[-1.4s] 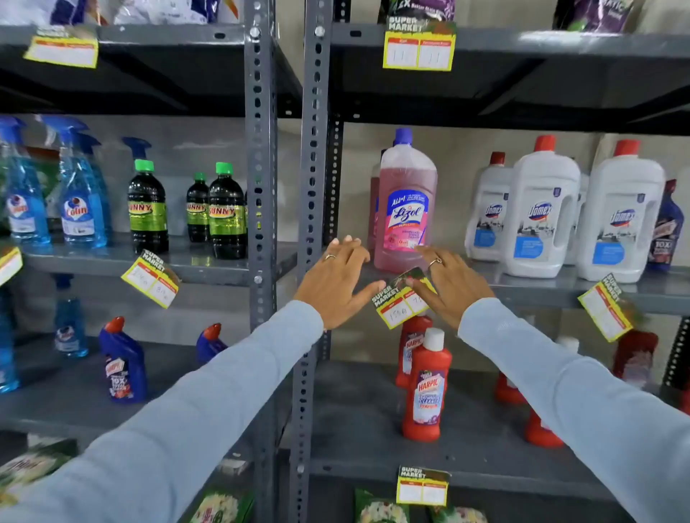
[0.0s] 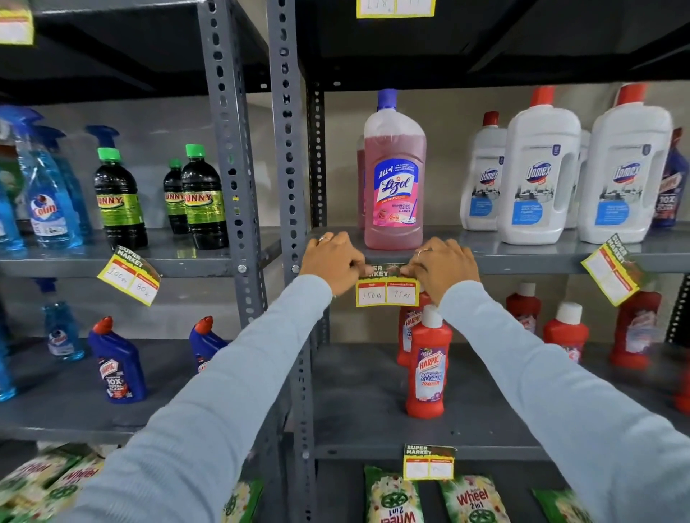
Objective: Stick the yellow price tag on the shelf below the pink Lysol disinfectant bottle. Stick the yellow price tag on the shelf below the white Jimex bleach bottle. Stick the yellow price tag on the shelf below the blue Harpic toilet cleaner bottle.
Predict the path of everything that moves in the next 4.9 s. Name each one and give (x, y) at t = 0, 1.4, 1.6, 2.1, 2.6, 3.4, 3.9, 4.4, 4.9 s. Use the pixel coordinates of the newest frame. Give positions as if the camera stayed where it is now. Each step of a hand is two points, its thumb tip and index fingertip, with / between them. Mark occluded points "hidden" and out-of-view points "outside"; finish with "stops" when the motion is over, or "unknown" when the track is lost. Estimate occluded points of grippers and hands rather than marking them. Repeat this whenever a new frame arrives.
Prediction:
yellow price tag: (387, 287) (405, 283) stops
yellow price tag: (612, 271) (612, 271) (617, 261) (602, 273) (614, 307) (637, 279) (637, 277) (675, 277) (675, 277)
left hand: (373, 265)/(362, 271) (437, 274)/(408, 227) (555, 266)/(524, 247) (621, 238)/(611, 238) (600, 296)/(587, 299) (613, 259)/(601, 270) (617, 255)/(624, 268) outside outside
right hand: (404, 269)/(412, 265) (482, 288)/(491, 267) (605, 273)/(621, 256) (631, 274)/(630, 271) (644, 294)/(642, 293) (648, 256)/(685, 265) (641, 253)/(668, 258) outside outside

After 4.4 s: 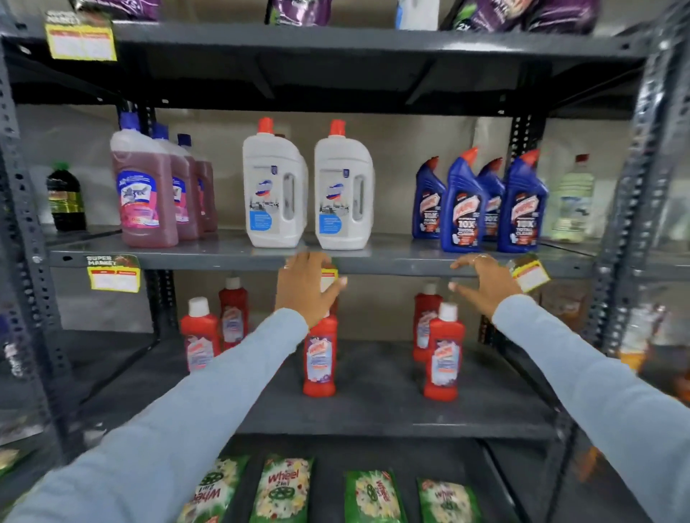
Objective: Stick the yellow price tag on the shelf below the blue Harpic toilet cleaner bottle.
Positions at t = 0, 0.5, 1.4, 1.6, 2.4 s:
yellow price tag: (528, 274) (513, 282) (494, 306) (486, 302) (495, 283)
left hand: (343, 279)/(327, 262) (496, 282)/(478, 272) (499, 288)/(487, 286) (497, 290)/(485, 287) (500, 263)/(482, 260)
right hand: (451, 288)/(454, 270) (531, 260)/(527, 248) (526, 295)/(528, 291) (518, 305)/(526, 298) (525, 264)/(528, 264)

